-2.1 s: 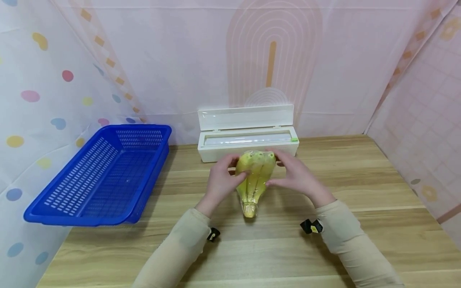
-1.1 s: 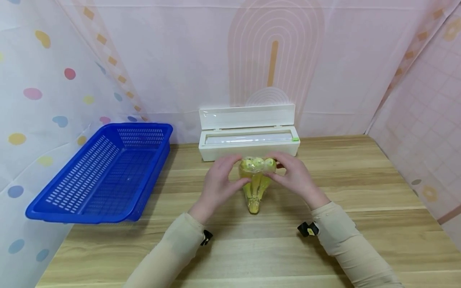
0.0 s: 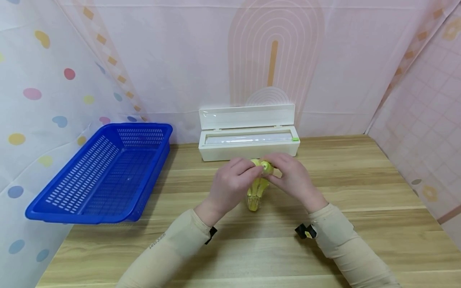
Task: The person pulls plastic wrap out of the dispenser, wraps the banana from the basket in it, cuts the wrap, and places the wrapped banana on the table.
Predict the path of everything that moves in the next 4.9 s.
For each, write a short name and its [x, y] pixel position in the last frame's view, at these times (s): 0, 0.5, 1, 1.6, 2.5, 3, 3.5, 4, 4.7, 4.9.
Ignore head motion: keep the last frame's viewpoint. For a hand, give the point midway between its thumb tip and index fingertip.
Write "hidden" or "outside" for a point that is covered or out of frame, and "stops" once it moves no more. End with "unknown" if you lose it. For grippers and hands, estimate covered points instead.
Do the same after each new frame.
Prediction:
left hand: [250, 169] [246, 165] [247, 165] [246, 165] [247, 164] [235, 160] [239, 178] [241, 182] stops
right hand: [251, 168] [248, 169] [248, 170] [248, 171] [248, 174] [251, 175] [251, 175] [252, 178] stops

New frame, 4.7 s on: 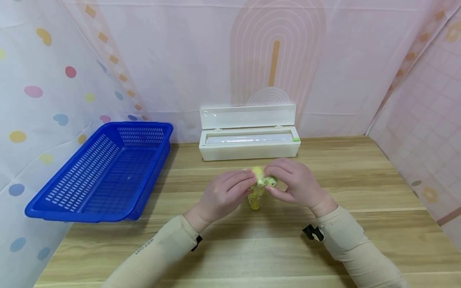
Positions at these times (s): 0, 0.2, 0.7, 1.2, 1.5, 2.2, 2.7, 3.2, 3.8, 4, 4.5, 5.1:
left hand: [243, 181] [243, 182] [244, 184] [243, 183] [243, 183] [242, 183] [241, 183] [239, 184] [237, 184] [237, 181] [240, 179] [231, 175]
right hand: [254, 180] [253, 180] [255, 180] [256, 177] [254, 181] [252, 182] [254, 180] [256, 174] [253, 174] [251, 175] [246, 175] [243, 175]

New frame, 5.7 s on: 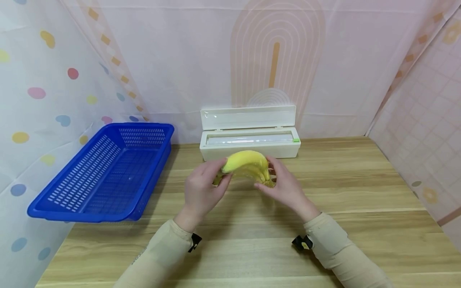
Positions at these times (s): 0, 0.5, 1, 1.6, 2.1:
right hand: [248, 170] [255, 169] [260, 165] [260, 165] [261, 169]

